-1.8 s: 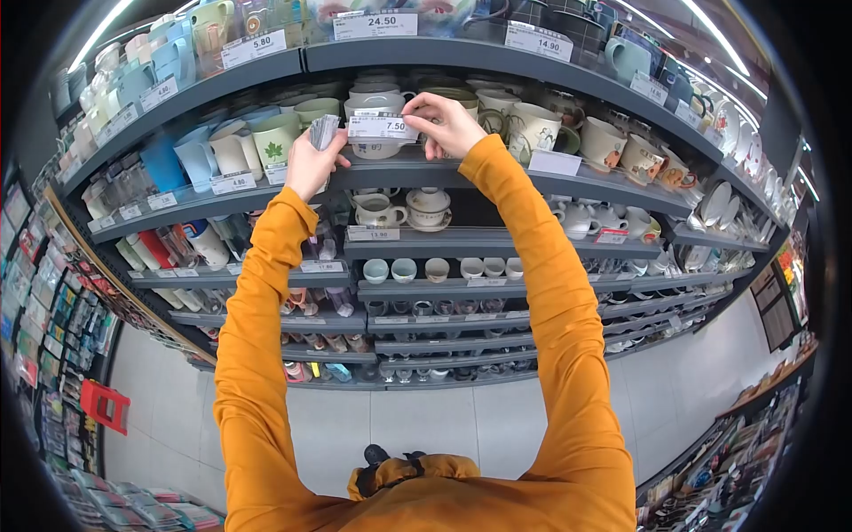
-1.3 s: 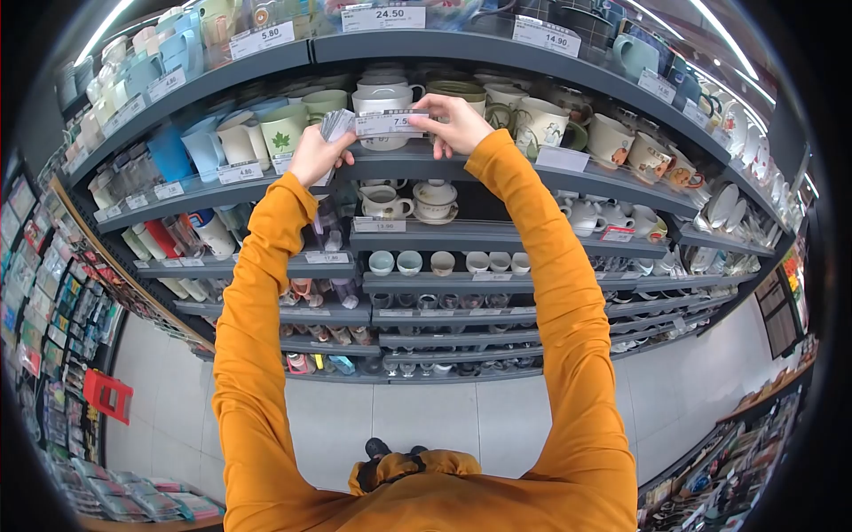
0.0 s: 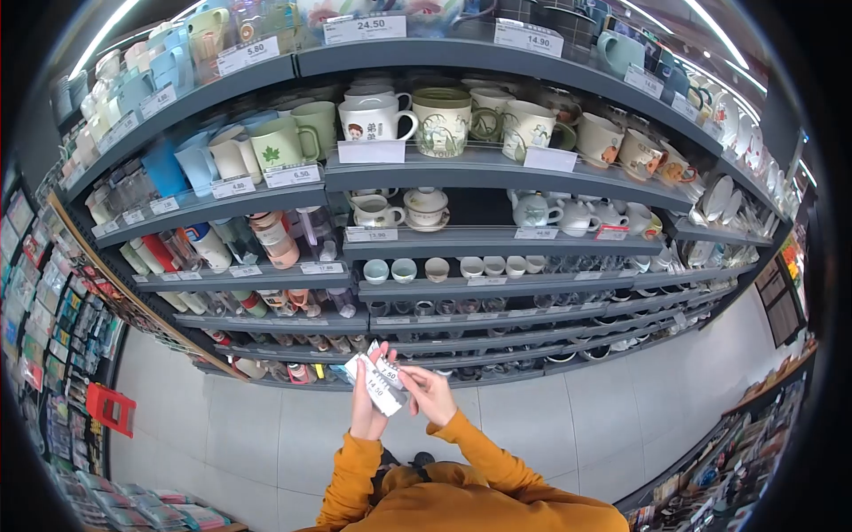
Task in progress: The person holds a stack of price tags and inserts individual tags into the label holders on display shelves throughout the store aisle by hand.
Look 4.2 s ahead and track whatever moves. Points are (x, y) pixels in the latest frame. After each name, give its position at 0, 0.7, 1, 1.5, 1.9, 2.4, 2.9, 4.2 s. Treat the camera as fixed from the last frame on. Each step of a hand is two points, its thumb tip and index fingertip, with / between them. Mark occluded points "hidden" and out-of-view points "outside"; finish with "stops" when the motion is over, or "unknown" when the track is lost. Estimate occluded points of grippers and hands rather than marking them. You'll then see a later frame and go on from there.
stack of price tags: (377, 386) (368, 408) (364, 421) (340, 427) (282, 392) (182, 356) (145, 334) (120, 328)
white price tag: (322, 267) (322, 267) (322, 267) (314, 269) (276, 362) hidden hidden hidden
white price tag: (190, 275) (190, 275) (190, 275) (190, 275) (190, 275) (190, 275) (176, 266) hidden
left hand: (357, 362)/(381, 346) (354, 387)/(366, 376) (351, 403)/(361, 397) (324, 407)/(339, 402) (259, 375)/(278, 361) (169, 345)/(184, 335) (138, 320)/(151, 313) (112, 320)/(122, 311)
right hand: (403, 377)/(396, 369) (386, 400)/(382, 404) (353, 301)/(358, 291) (329, 265)/(329, 263) (294, 363)/(295, 359) (177, 311)/(180, 307) (170, 269)/(176, 269) (121, 315)/(128, 319)

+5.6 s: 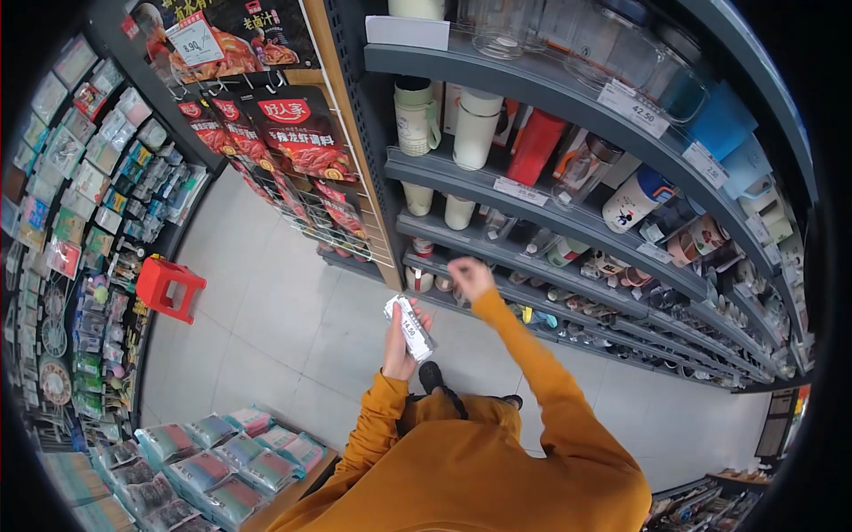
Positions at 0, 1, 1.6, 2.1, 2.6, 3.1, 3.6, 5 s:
stack of price tags: (411, 329) (445, 325) (487, 326) (541, 357) (584, 369) (594, 381) (582, 374) (597, 373)
white price tag: hidden (529, 258) (498, 321) hidden hidden hidden hidden hidden
white price tag: (655, 253) (655, 253) (655, 253) (651, 251) (596, 350) hidden hidden hidden
white price tag: hidden hidden hidden hidden hidden (605, 278) (597, 349) hidden
left hand: (393, 305)/(413, 301) (440, 300)/(453, 300) (482, 302)/(496, 308) (545, 331)/(553, 335) (580, 342)/(587, 346) (601, 361)/(597, 360) (582, 347)/(579, 352) (603, 352)/(603, 354)
right hand: (450, 268)/(452, 270) (534, 265)/(536, 257) (500, 320)/(497, 319) (666, 253)/(666, 246) (614, 350)/(616, 339) (605, 292)/(608, 283) (607, 355)/(606, 350) (607, 365)/(601, 366)

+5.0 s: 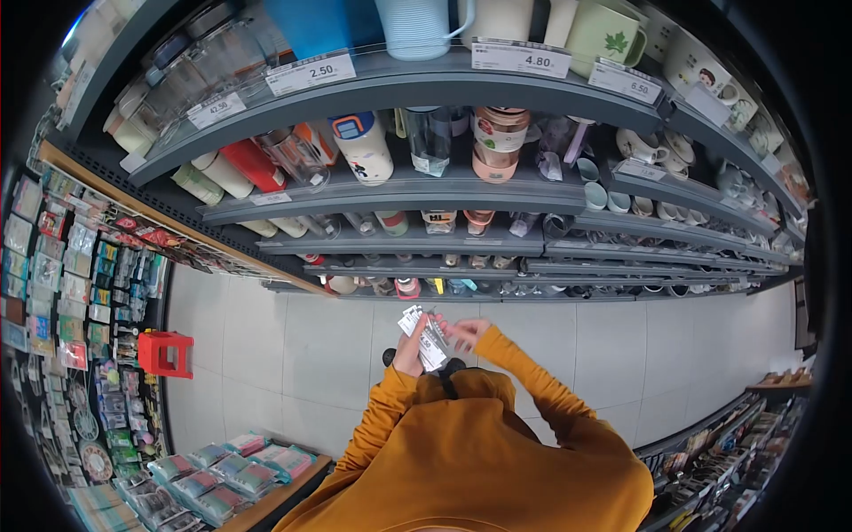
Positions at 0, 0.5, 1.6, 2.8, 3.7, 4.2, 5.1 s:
stack of price tags: (425, 340) (452, 391) (467, 326) (472, 254) (626, 326) (661, 352) (679, 317)
13.90 price tag: (640, 170) (640, 170) (640, 170) (640, 170) (652, 237) hidden hidden
white price tag: hidden hidden hidden hidden (679, 228) (679, 228) (685, 273)
left hand: (422, 316)/(432, 318) (467, 384)/(476, 373) (480, 312)/(493, 315) (475, 235)/(497, 243) (625, 310)/(628, 298) (667, 339)/(665, 336) (683, 300)/(682, 299)
right hand: (451, 328)/(449, 330) (489, 241)/(492, 239) (541, 62)/(546, 46) (512, 262)/(509, 258) (684, 254)/(682, 248) (704, 258)/(703, 250) (690, 279)/(687, 278)

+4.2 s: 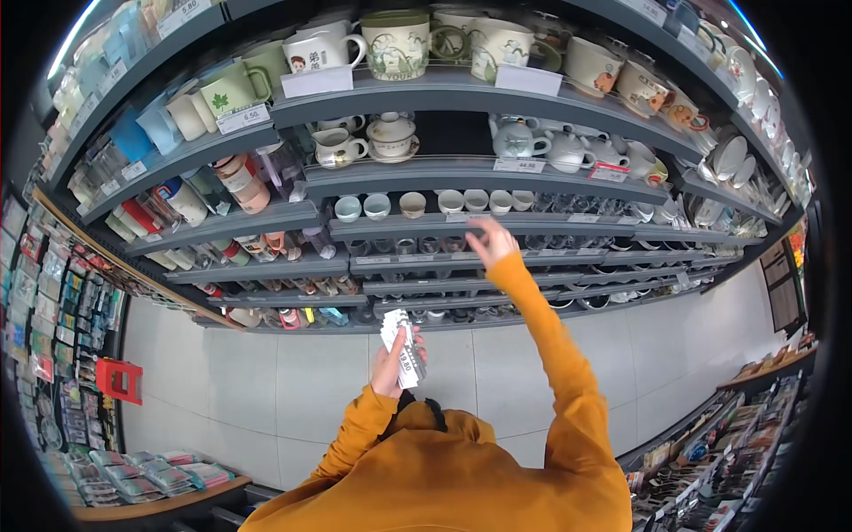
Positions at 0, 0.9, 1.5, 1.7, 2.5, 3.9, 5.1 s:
stack of price tags: (402, 348) (450, 312) (512, 271) (500, 271) (557, 282) (623, 313) (657, 312)
white price tag: (466, 218) (465, 263) hidden hidden hidden hidden hidden
white price tag: (519, 165) (519, 165) (519, 165) (513, 164) (553, 294) hidden hidden
left hand: (399, 332)/(416, 332) (445, 291)/(462, 292) (518, 251)/(528, 254) (500, 251)/(509, 247) (550, 265)/(555, 258) (619, 294)/(619, 295) (660, 298)/(658, 300)
right hand: (470, 237)/(473, 229) (476, 269)/(476, 269) (561, 167)/(564, 153) (546, 162)/(549, 161) (575, 280)/(569, 277) (645, 255)/(641, 253) (662, 313)/(657, 315)

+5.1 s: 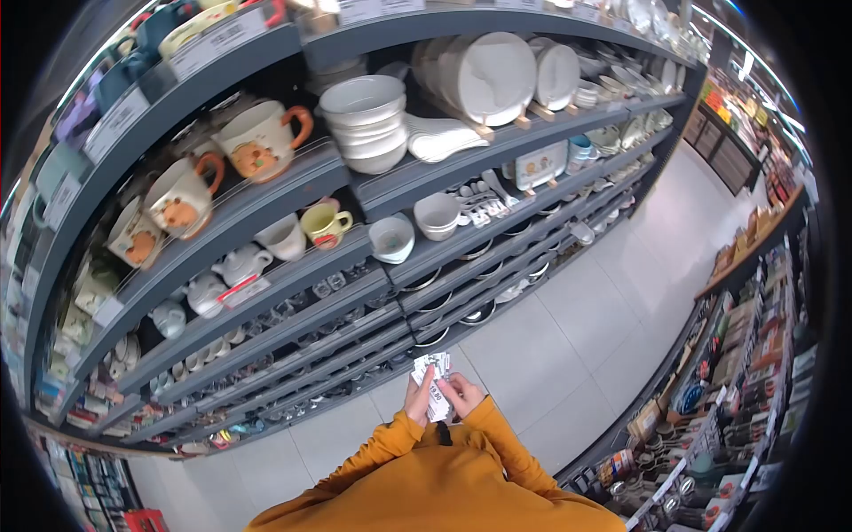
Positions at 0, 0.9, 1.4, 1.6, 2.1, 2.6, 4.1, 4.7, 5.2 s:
stack of price tags: (434, 386) (528, 307) (558, 254) (593, 243) (623, 220) (623, 183) (675, 158) (688, 166) (712, 175)
white price tag: hidden (531, 191) (556, 193) (604, 247) hidden hidden hidden hidden hidden
white price tag: hidden (614, 106) (614, 106) (614, 106) (614, 106) (629, 123) hidden hidden hidden
left hand: (431, 368)/(439, 365) (540, 302)/(543, 305) (550, 240)/(561, 245) (592, 232)/(591, 234) (622, 212)/(626, 217) (617, 174)/(622, 178) (673, 156)/(671, 158) (687, 161)/(686, 164) (713, 171)/(713, 175)
right hand: (441, 385)/(443, 385) (530, 202)/(527, 198) (563, 190)/(561, 190) (603, 239)/(599, 241) (626, 108)/(625, 99) (643, 125)/(639, 123) (680, 157)/(679, 160) (680, 136)/(679, 135) (670, 129)/(668, 129)

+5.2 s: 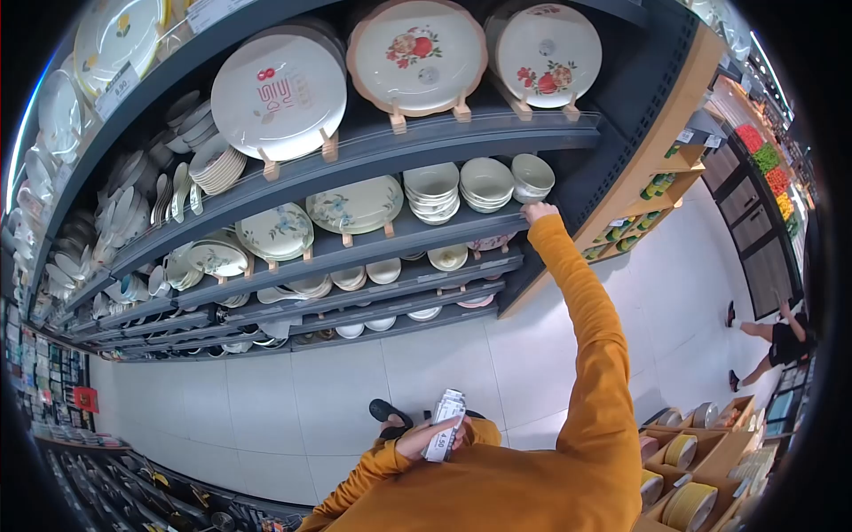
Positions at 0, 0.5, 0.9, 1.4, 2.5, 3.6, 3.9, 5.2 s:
stack of price tags: (445, 426) (453, 368) (396, 395) (254, 482) (123, 460) (78, 423) (74, 417) (55, 370)
5.90 price tag: (522, 214) (506, 270) (400, 381) hidden hidden hidden hidden hidden
left hand: (457, 418)/(469, 422) (446, 347)/(468, 354) (384, 380)/(398, 365) (235, 478)/(221, 457) (117, 457)/(110, 456) (72, 420)/(72, 420) (70, 415)/(70, 413) (53, 367)/(54, 367)
right hand: (528, 215)/(524, 213) (516, 246)/(514, 238) (400, 375)/(392, 365) (262, 478)/(261, 469) (124, 454)/(128, 460) (79, 421)/(84, 425) (74, 413)/(78, 418) (40, 315)/(40, 312)

